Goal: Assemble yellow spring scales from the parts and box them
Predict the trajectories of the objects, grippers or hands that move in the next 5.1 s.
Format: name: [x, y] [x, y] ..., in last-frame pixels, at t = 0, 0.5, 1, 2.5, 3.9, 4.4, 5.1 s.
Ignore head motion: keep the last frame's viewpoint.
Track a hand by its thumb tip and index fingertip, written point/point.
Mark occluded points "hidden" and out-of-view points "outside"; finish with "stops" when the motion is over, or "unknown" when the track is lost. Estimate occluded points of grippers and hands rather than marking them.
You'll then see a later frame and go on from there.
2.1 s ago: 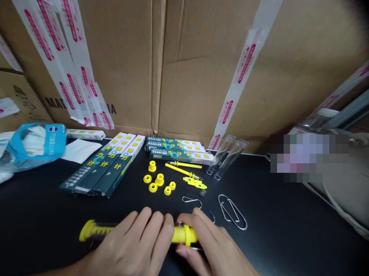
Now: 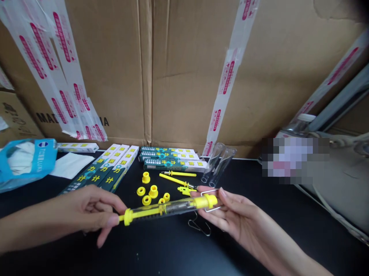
assembled yellow spring scale: [170, 209] [180, 195] [174, 220] [213, 203] [245, 172] [237, 173] [230, 177]
long teal and white box: [176, 164] [176, 164] [176, 164] [176, 164] [131, 175] [138, 190] [134, 185]
left hand: [117, 217]/[125, 225] [115, 207]/[121, 221] [147, 246]/[144, 263] [149, 227]/[157, 209] [107, 181]/[123, 166] [112, 193]/[129, 180] [108, 190]/[125, 177]
right hand: [216, 187]/[199, 186] [220, 181]/[209, 178] [214, 188]/[203, 176] [245, 177]/[239, 159] [282, 161]/[279, 156] [267, 163]/[266, 159] [264, 170]/[268, 163]

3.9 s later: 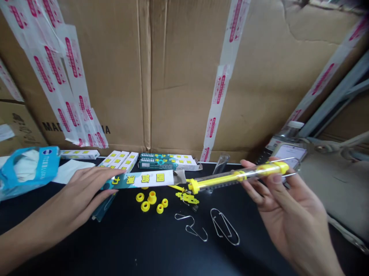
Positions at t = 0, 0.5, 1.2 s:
assembled yellow spring scale: [238, 177] [231, 178] [223, 182]
long teal and white box: [131, 181] [138, 195] [134, 191]
left hand: [109, 187]/[124, 172] [113, 198]/[129, 186] [110, 195]/[126, 183]
right hand: [268, 167]/[267, 163] [256, 169]/[256, 165] [253, 175]/[257, 169]

